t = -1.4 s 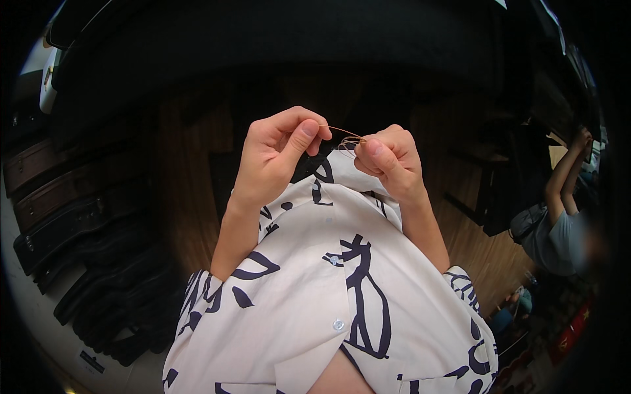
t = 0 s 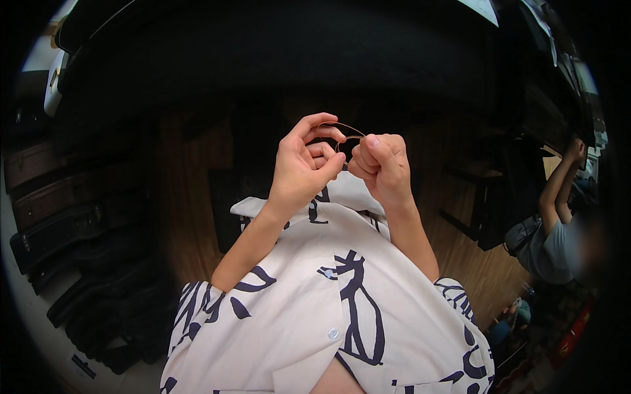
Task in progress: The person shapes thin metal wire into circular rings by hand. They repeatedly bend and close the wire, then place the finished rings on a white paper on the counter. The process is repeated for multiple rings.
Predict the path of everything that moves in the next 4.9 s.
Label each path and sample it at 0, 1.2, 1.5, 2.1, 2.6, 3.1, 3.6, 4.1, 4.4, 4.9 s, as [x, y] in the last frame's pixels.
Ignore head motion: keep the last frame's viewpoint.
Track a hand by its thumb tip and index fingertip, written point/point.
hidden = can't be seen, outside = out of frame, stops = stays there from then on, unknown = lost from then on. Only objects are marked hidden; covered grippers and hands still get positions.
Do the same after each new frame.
copper-colored wire string: [350, 141] [349, 138] [344, 137] [367, 142] [354, 145] [352, 134] [367, 133] [360, 137] [353, 136] [362, 128]
left hand: [343, 154]/[338, 125] [343, 151]/[346, 147] [348, 163]/[348, 153] [326, 150]/[335, 142] [330, 140]/[334, 135] [350, 157]/[349, 140] [338, 157]/[341, 143] [336, 145]/[338, 135] [351, 153]/[349, 130] [349, 155]/[350, 133]
right hand: [371, 135]/[382, 170] [371, 131]/[386, 161] [365, 135]/[377, 166] [390, 130]/[401, 161] [374, 130]/[391, 159] [374, 128]/[385, 160] [395, 120]/[402, 153] [383, 116]/[395, 148] [382, 119]/[390, 154] [387, 122]/[389, 155]

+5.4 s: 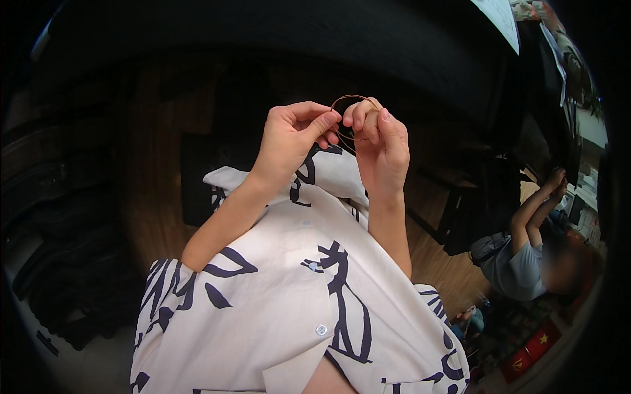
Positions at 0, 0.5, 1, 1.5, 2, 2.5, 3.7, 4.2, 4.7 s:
copper-colored wire string: [355, 114] [350, 109] [348, 107] [346, 104] [353, 105] [350, 100] [341, 93] [341, 97] [346, 128]
left hand: [337, 116]/[342, 117] [330, 110]/[334, 109] [327, 108]/[330, 107] [330, 113]/[332, 107] [339, 127]/[344, 115] [336, 121]/[333, 113] [334, 119]/[330, 98] [338, 121]/[335, 101] [339, 123]/[337, 110]
right hand: [389, 106]/[372, 139] [371, 107]/[357, 114] [367, 109]/[354, 110] [368, 109]/[352, 113] [377, 103]/[358, 115] [370, 106]/[350, 113] [349, 119]/[349, 112] [353, 116]/[349, 114] [364, 113]/[356, 117]

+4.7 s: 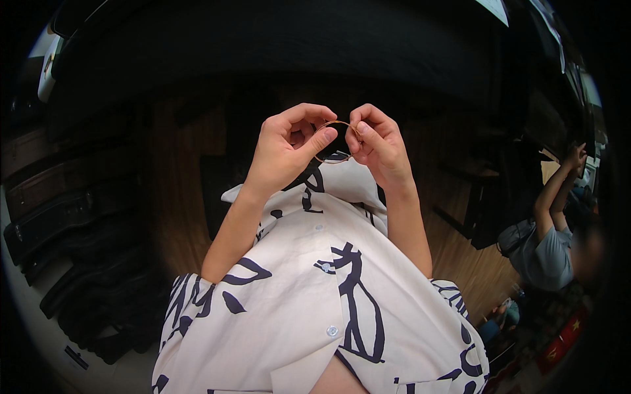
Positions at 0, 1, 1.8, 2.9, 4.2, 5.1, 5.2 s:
copper-colored wire string: [335, 140] [347, 144] [442, 20] outside stops
thin silver wire string: hidden hidden outside [125, 11] [118, 12] [146, 252] [152, 243]
left hand: [336, 134]/[334, 121] [336, 123]/[336, 124] [368, 21]/[370, 19] [121, 46]/[113, 48] [93, 49]/[99, 45] [216, 159]/[198, 160] [219, 158]/[202, 159]
right hand: [360, 120]/[353, 125] [363, 120]/[358, 121] [456, 31]/[451, 30] [365, 22]/[363, 22] [368, 20]/[367, 21] [216, 167]/[187, 149] [228, 163]/[204, 153]

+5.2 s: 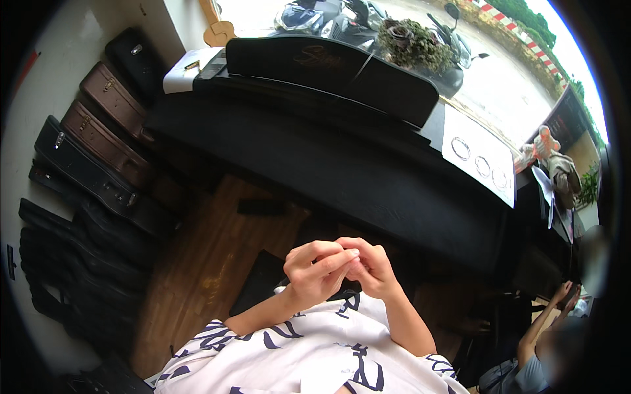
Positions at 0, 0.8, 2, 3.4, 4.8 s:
thin silver wire string: [333, 274] [431, 265] [444, 237] [437, 267] [441, 272]
left hand: [356, 254]/[355, 250] [398, 271]/[404, 271] [402, 284]/[395, 276] [395, 275]/[403, 268] [395, 290]/[400, 287]
right hand: [347, 259]/[336, 248] [446, 262]/[425, 271] [398, 305]/[381, 314] [426, 285]/[405, 283] [418, 274]/[417, 255]

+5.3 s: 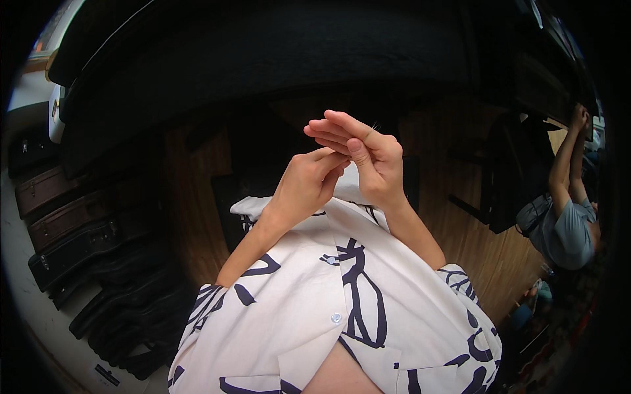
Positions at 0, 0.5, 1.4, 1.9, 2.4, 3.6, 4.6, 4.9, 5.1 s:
thin silver wire string: [371, 133] [353, 139] [342, 146] [352, 124] [355, 129] [364, 141] [355, 153] stops
left hand: [341, 167]/[348, 159] [333, 155]/[330, 153] [319, 140]/[326, 144] [321, 136]/[328, 133] [335, 152]/[338, 152] [332, 155]/[333, 156] [340, 152]/[345, 144] stops
right hand: [346, 135]/[329, 110] [343, 156]/[346, 170] [369, 145]/[381, 171] [364, 140]/[361, 165] [344, 143]/[329, 156] [363, 158]/[369, 163] [367, 154]/[384, 174] [373, 146]/[388, 168] [370, 146]/[384, 169]

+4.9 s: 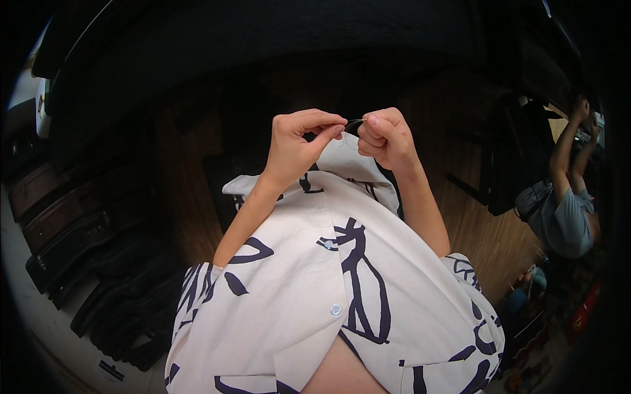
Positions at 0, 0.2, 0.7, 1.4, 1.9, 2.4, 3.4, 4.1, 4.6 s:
thin silver wire string: [353, 128] [351, 126] [357, 120] [353, 119] [355, 119] [353, 121] [361, 118] stops
left hand: [340, 128]/[344, 121] [340, 124]/[343, 117] [347, 132]/[351, 134] [343, 133]/[342, 124] [341, 133]/[341, 124] [350, 136]/[350, 110] [340, 125]/[346, 120] [338, 124]/[333, 117] [342, 127]/[340, 118]
right hand: [372, 117]/[388, 142] [369, 116]/[384, 143] [373, 106]/[386, 134] [370, 107]/[383, 135] [376, 101]/[388, 129] [372, 107]/[383, 137] [385, 107]/[393, 137] unknown

